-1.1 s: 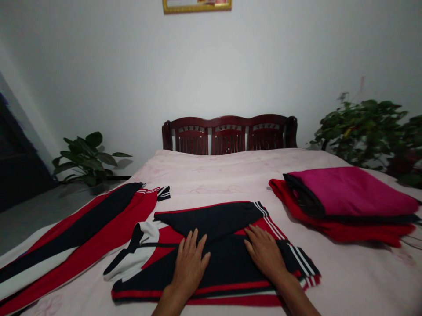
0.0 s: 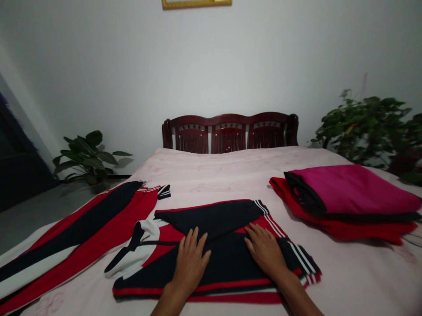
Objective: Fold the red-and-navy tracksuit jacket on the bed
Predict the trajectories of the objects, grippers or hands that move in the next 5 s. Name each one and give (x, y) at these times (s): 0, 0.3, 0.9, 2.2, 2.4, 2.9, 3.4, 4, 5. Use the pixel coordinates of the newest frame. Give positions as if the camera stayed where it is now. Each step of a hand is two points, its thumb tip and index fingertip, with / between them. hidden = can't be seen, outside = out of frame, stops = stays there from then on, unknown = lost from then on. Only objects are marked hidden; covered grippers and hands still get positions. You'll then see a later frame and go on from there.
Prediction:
right hand: (247, 238)/(245, 228) (247, 238)/(245, 228) (247, 238)/(245, 229) (247, 238)/(245, 228) (247, 238)/(245, 228) (247, 238)/(245, 228) (247, 238)/(245, 228) (247, 238)/(245, 228) (254, 236)/(254, 226)

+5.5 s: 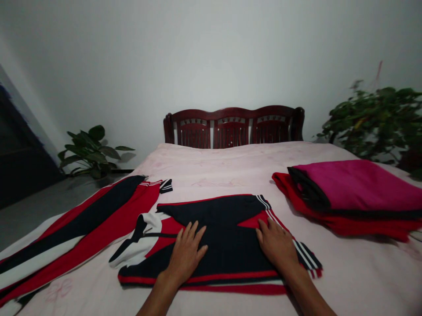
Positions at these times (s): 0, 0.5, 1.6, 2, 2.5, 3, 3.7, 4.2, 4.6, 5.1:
right hand: (260, 228)/(260, 221) (259, 228)/(260, 221) (259, 228)/(260, 221) (259, 228)/(260, 221) (259, 228)/(260, 221) (259, 229)/(260, 221) (259, 229)/(260, 220) (275, 226)/(274, 220) (277, 224)/(276, 225) (267, 215)/(261, 217)

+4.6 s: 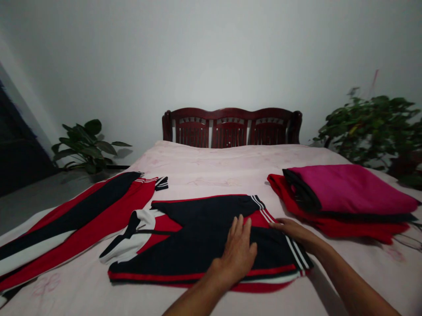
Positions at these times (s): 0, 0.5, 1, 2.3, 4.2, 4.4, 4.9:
red-and-navy tracksuit jacket: (208, 244) (207, 243) (182, 246) (178, 244) (170, 242) (168, 246) (168, 246)
left hand: (253, 244)/(248, 218) (245, 210)/(241, 203) unknown
right hand: (269, 224)/(268, 225) (259, 215)/(254, 216) (190, 223)/(186, 213) (180, 279)/(170, 245) (177, 225)/(180, 213) (171, 240)/(176, 222) (193, 202)/(198, 190)

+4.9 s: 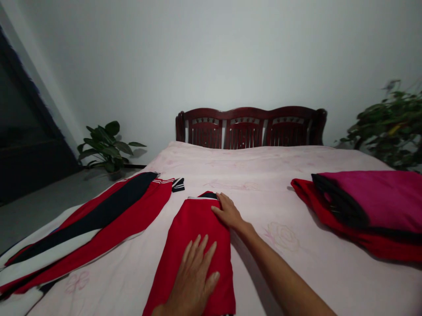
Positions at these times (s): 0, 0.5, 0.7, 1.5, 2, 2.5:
left hand: (217, 277)/(218, 247) (207, 302)/(210, 295) (197, 306)/(199, 301) (171, 303)/(174, 301) (176, 298)/(194, 272) (189, 295)/(204, 270)
right hand: (214, 207)/(217, 194) (209, 204)/(211, 204) (211, 205)/(213, 207) (221, 200)/(220, 205) (225, 209)/(224, 199) (252, 234)/(252, 228)

